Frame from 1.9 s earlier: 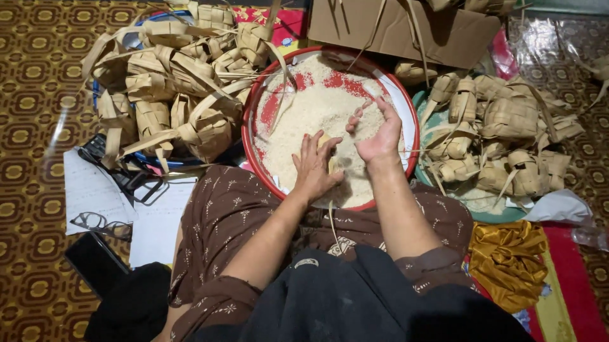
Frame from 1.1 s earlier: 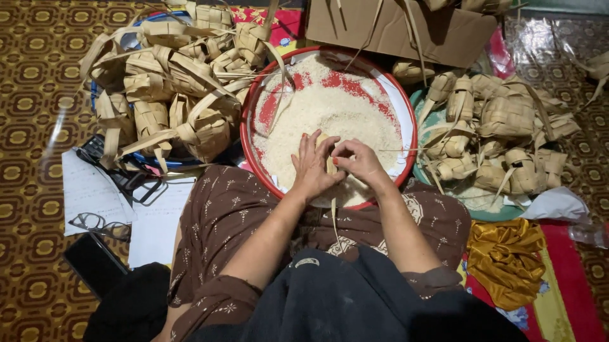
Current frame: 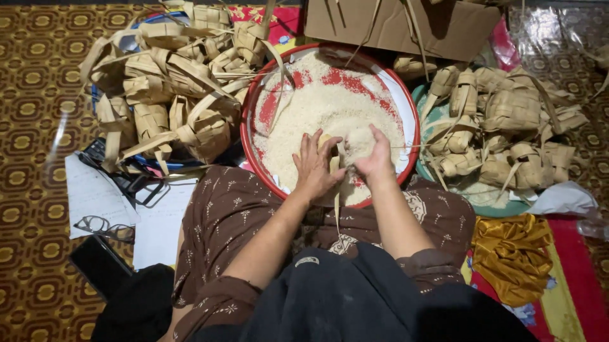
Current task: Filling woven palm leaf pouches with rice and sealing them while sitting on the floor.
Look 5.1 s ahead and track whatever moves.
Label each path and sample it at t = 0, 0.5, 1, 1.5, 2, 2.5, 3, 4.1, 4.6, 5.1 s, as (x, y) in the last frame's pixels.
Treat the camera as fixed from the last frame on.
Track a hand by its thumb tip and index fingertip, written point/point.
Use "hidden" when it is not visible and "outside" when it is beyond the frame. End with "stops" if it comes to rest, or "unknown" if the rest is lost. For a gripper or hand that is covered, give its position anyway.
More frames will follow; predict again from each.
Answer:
right hand: (376, 137)/(365, 137) (378, 96)/(363, 105) (371, 98)/(357, 108) (358, 138)/(351, 151) (378, 104)/(362, 107) (376, 96)/(363, 105) (380, 112)/(382, 111) (384, 87)/(370, 100) (362, 134)/(366, 145) (363, 130)/(350, 128)

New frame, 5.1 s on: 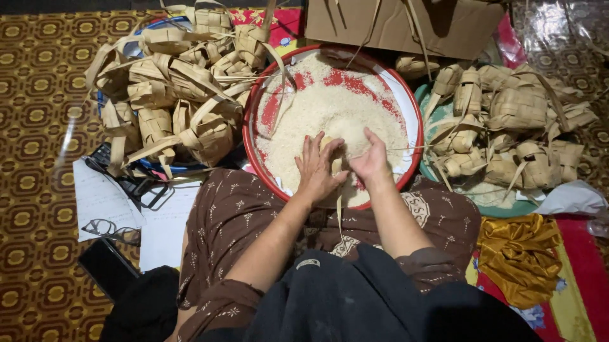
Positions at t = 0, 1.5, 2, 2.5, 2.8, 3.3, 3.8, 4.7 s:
right hand: (364, 131)/(350, 130) (358, 131)/(346, 133) (383, 95)/(369, 103) (376, 98)/(366, 115) (381, 118)/(379, 116) (367, 126)/(353, 126) (381, 91)/(366, 102) (363, 132)/(351, 131)

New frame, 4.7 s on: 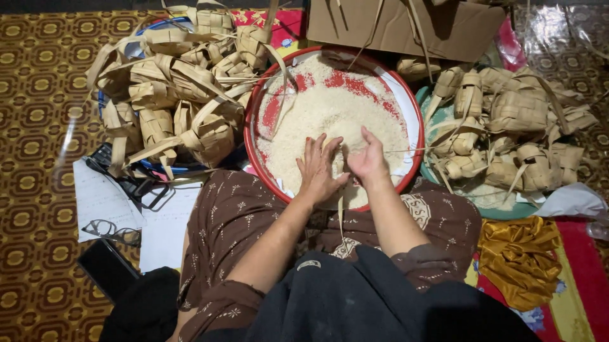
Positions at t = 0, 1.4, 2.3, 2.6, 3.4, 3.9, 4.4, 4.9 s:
woven palm leaf pouch: (334, 161) (332, 163) (331, 169) (333, 168) (332, 156) (340, 164) (349, 159) (350, 155)
left hand: (348, 177)/(340, 139) (346, 180)/(334, 138) (340, 204)/(326, 140) (340, 204)/(326, 142) (342, 178)/(308, 138) (346, 180)/(324, 142) (367, 191)/(342, 130) (368, 183)/(353, 127)
right hand: (363, 132)/(351, 131) (327, 161)/(329, 166) (327, 181)/(335, 155) (346, 154)/(347, 153) (349, 152)/(352, 160) (355, 152)/(363, 145) (360, 147)/(351, 142) (354, 138)/(347, 140)

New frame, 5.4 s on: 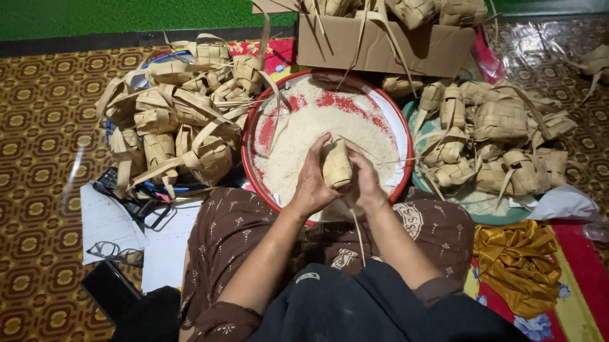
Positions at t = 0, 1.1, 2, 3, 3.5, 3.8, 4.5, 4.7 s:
woven palm leaf pouch: (337, 164) (340, 165) (329, 173) (328, 180) (329, 177) (312, 159) (211, 44) (212, 51)
left hand: (351, 189)/(332, 131) (358, 209)/(336, 151) (313, 172)/(291, 161) (320, 175)/(314, 156) (320, 166)/(321, 162) (308, 131)/(310, 137) (194, 26)/(185, 22) (206, 47)/(205, 43)
right hand: (347, 158)/(336, 150) (351, 150)/(344, 137) (333, 176)/(337, 160) (334, 169)/(332, 167) (322, 160)/(318, 154) (363, 149)/(362, 141) (371, 148)/(366, 145) (365, 148)/(361, 144)

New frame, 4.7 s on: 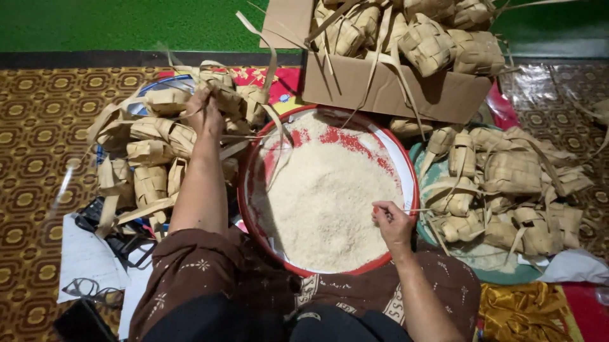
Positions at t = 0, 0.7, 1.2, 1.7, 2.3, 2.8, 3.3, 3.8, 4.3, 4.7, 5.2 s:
woven palm leaf pouch: (223, 95) (225, 112) stops
woven palm leaf pouch: (462, 156) (462, 156) (462, 156) (477, 167) (401, 211) (335, 239) (329, 241) (328, 240) (319, 228) (318, 231) (322, 239)
left hand: (217, 92)/(216, 87) (267, 220)/(260, 202) (269, 223)/(266, 208) (267, 221)/(263, 205) (351, 259)/(310, 198) (361, 282)/(316, 216) (345, 282)/(323, 224) (348, 289)/(321, 223) (328, 263)/(306, 218) (342, 262)/(313, 222) (341, 276)/(319, 233)
right hand: (377, 209)/(373, 205) (378, 220)/(375, 216) (461, 217)/(467, 211) (471, 161)/(473, 163) (454, 219)/(448, 221) (360, 274)/(357, 282) (336, 280)/(339, 246) (340, 269)/(334, 262) (332, 270)/(333, 254) (332, 282)/(326, 273) (330, 240)/(329, 231)

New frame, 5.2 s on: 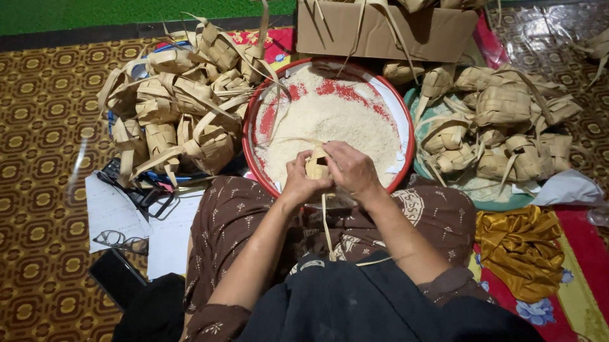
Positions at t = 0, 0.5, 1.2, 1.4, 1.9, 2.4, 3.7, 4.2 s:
woven palm leaf pouch: (319, 167) (321, 167) (297, 153) (282, 147) (277, 149) (320, 165) stops
left hand: (336, 186)/(314, 155) (337, 180)/(328, 141) (310, 151)/(291, 123) (293, 140)/(271, 116) (292, 146)/(269, 122) (334, 173)/(323, 145) stops
right hand: (325, 158)/(323, 149) (331, 149)/(324, 147) (320, 209)/(320, 209) (324, 180)/(321, 158) (279, 172)/(280, 159) (328, 168)/(326, 155) (346, 118)/(338, 128) (375, 148)/(373, 153)

